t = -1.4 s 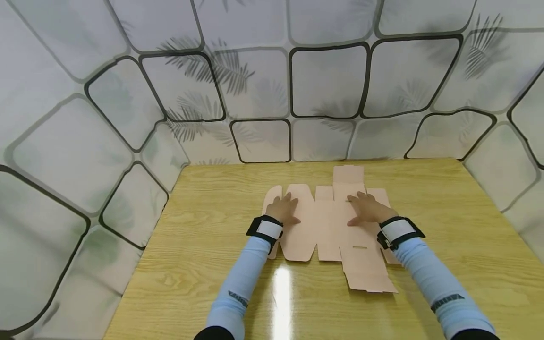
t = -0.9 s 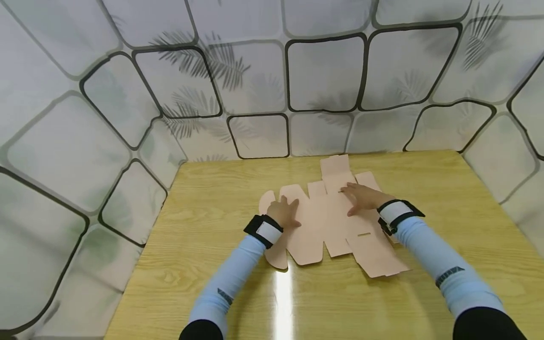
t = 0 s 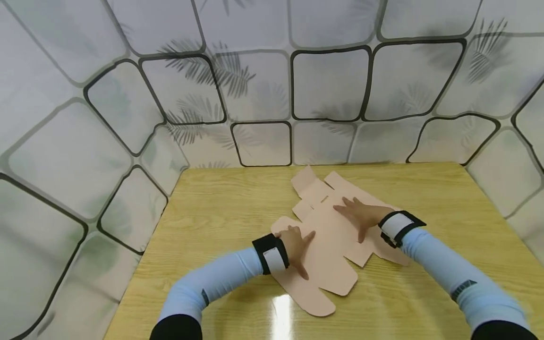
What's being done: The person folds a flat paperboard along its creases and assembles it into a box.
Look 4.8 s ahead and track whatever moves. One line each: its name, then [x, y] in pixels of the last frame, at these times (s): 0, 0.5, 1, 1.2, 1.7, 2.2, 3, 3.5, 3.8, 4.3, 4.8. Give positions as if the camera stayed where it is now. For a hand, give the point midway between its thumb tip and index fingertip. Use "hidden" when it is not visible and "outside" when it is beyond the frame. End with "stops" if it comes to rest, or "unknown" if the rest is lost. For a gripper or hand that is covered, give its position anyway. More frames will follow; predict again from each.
pink paperboard box blank: [331, 236] [328, 233] [329, 234] [329, 234] [331, 234] [328, 230] [327, 224] stops
left hand: [311, 253] [308, 240] [319, 252] [321, 253] unknown
right hand: [346, 224] [331, 234] [333, 230] [333, 224] [315, 182] [323, 168] [332, 170] stops

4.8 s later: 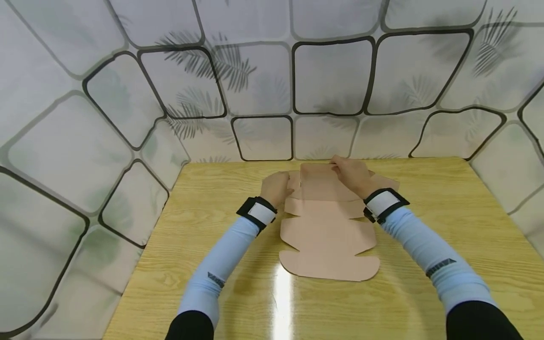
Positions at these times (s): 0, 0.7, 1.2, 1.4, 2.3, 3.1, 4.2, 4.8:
left hand: [291, 188] [293, 208] [314, 216] [316, 215] [265, 161] [287, 180] [301, 188] [300, 188]
right hand: [330, 166] [331, 166] [331, 168] [331, 168] [330, 167] [329, 170] [328, 177] [330, 184]

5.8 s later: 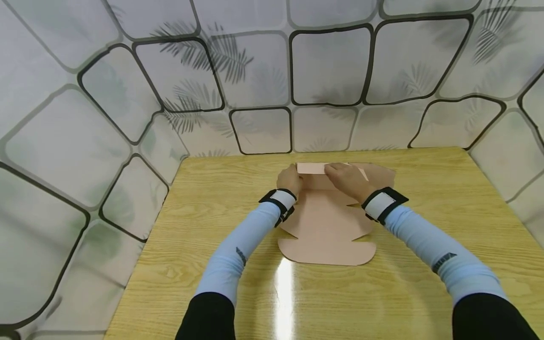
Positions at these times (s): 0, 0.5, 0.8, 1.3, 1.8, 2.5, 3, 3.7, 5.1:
right hand: [329, 173] [324, 176] [323, 181] [327, 182] [342, 170] [336, 166] [358, 180] [330, 203] [371, 156]

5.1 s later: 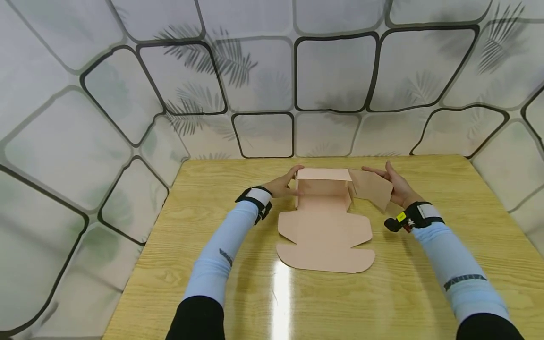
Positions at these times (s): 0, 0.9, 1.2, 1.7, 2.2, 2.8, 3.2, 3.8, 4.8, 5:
right hand: [374, 163] [339, 180] [342, 177] [344, 176] [346, 175] [346, 172] stops

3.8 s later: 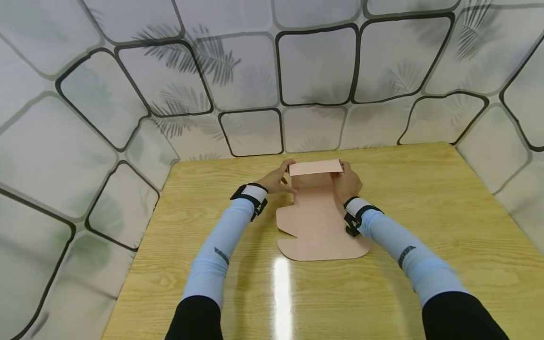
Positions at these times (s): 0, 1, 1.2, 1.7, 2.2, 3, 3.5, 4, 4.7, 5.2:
pink paperboard box blank: [318, 209] [318, 208] [317, 208] [318, 207] [318, 209] [316, 210] [306, 205] [300, 193] [306, 179] [307, 179]
left hand: [296, 176] [296, 175] [296, 175] [295, 174] [297, 169] [297, 171] [264, 179] [258, 189] [268, 154] [278, 136]
right hand: [336, 165] [336, 164] [335, 163] [336, 167] [338, 168] [325, 178] [328, 165] [336, 171] [333, 220] [298, 230]

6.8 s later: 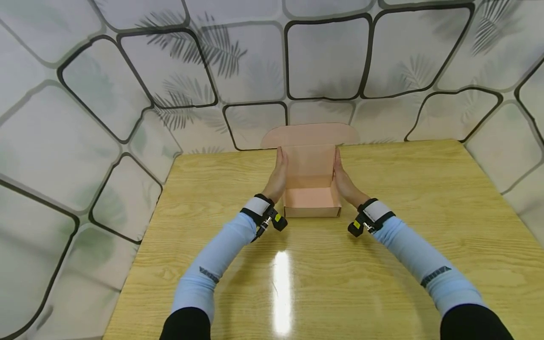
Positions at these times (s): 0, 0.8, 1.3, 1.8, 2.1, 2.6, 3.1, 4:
pink paperboard box blank: [310, 174] [312, 185] [312, 190] [312, 202] [311, 204] [311, 199] [317, 189] [317, 188]
left hand: [281, 149] [282, 171] [288, 177] [286, 209] [286, 204] [288, 196] [289, 182] [292, 187]
right hand: [337, 151] [339, 170] [336, 176] [336, 204] [340, 198] [335, 196] [339, 174] [338, 184]

